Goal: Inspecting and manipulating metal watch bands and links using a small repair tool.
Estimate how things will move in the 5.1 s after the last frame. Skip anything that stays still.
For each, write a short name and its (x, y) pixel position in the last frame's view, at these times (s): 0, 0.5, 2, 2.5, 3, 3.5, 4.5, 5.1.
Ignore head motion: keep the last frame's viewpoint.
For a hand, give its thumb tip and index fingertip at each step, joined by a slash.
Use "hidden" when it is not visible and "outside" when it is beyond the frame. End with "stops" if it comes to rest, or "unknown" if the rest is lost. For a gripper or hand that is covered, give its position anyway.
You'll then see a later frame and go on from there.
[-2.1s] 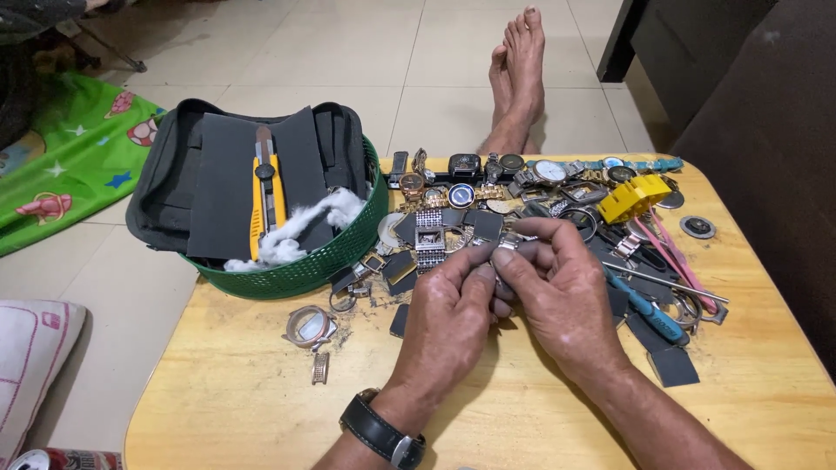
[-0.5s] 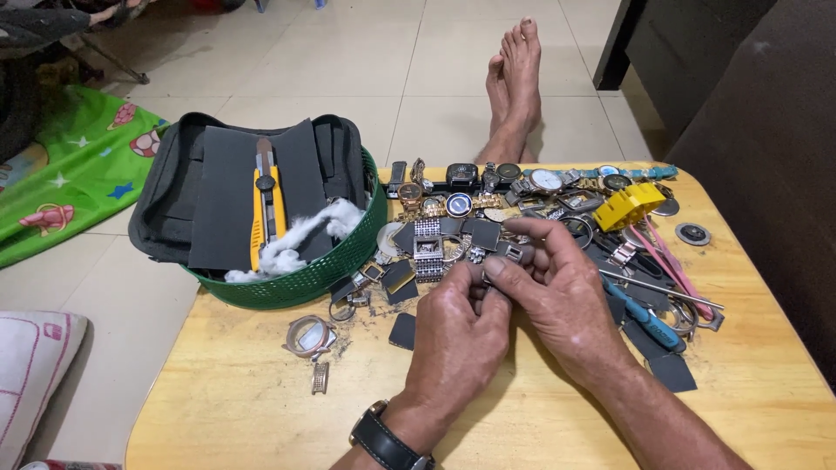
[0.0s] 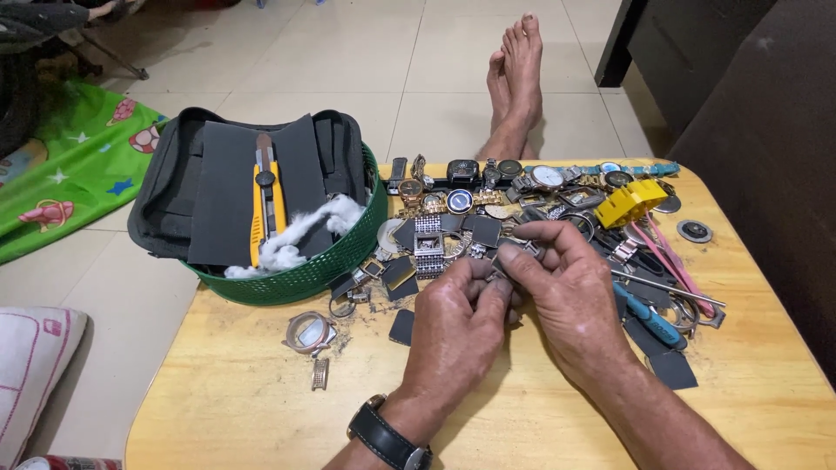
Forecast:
silver metal link watch band: (504, 265) (505, 258) (498, 247) (491, 249) (499, 261) (496, 256) (497, 267) (513, 267)
left hand: (506, 290)/(509, 280) (500, 289)/(503, 283) (485, 268)/(499, 266) (481, 258)/(500, 268) (492, 266)/(504, 277) (493, 270)/(500, 269) (491, 264)/(502, 290) (503, 271)/(507, 297)
right hand: (509, 259)/(516, 233) (499, 270)/(510, 227) (503, 264)/(515, 216) (497, 264)/(496, 240) (505, 246)/(512, 243) (510, 241)/(500, 246) (503, 250)/(508, 224) (521, 235)/(520, 223)

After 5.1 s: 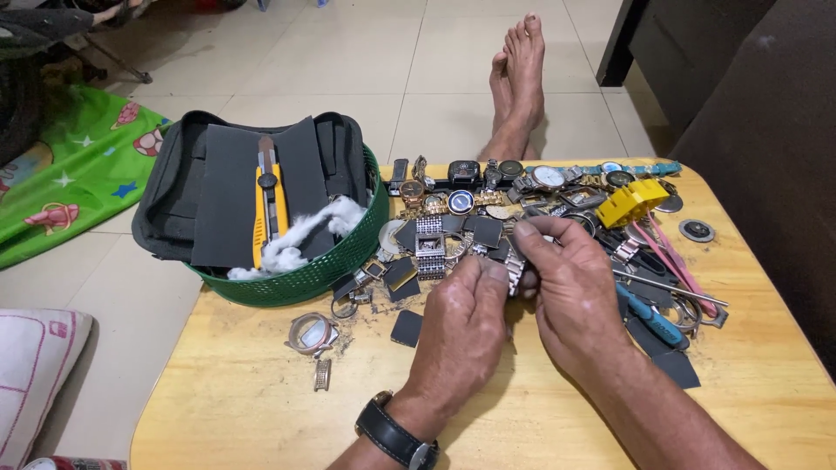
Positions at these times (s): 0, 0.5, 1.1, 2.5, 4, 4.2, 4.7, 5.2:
silver metal link watch band: (513, 268) (497, 260) (504, 264) (503, 263) (508, 260) (497, 251) (501, 261) (498, 247)
left hand: (503, 272)/(508, 298) (502, 289)/(509, 280) (505, 292)/(508, 289) (497, 271)/(510, 281) (504, 274)/(514, 278) (497, 264)/(510, 268) (503, 277)/(514, 287) (488, 265)/(498, 269)
right hand: (522, 235)/(521, 223) (494, 256)/(499, 229) (510, 248)/(517, 216) (514, 240)/(512, 220) (514, 243)/(518, 221) (507, 246)/(512, 214) (507, 237)/(518, 216) (501, 254)/(504, 216)

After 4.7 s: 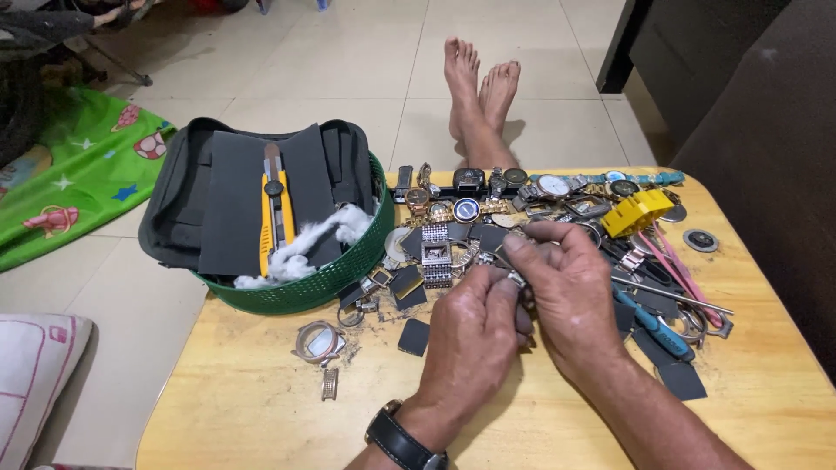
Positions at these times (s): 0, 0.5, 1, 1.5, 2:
silver metal link watch band: (509, 273) (506, 259) (501, 265) (500, 253) (501, 254)
left hand: (512, 290)/(523, 300) (497, 277)/(506, 281) (500, 273)/(514, 288) (488, 264)/(507, 267) (493, 269)/(508, 272)
right hand: (516, 249)/(526, 228) (510, 266)/(512, 227) (513, 261)/(515, 223) (505, 264)/(505, 239) (509, 266)/(507, 241)

